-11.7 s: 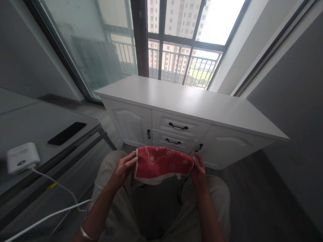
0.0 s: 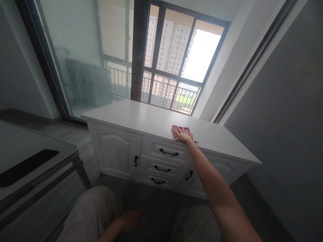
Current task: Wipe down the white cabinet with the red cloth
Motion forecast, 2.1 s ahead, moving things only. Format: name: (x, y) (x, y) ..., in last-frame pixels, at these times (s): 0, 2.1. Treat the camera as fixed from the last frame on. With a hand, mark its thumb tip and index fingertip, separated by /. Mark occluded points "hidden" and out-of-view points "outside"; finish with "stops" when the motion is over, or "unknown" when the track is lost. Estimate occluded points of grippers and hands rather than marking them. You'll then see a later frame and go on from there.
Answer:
left hand: (145, 223)/(145, 215) (153, 214)/(143, 226)
right hand: (175, 131)/(178, 127) (179, 169)/(184, 179)

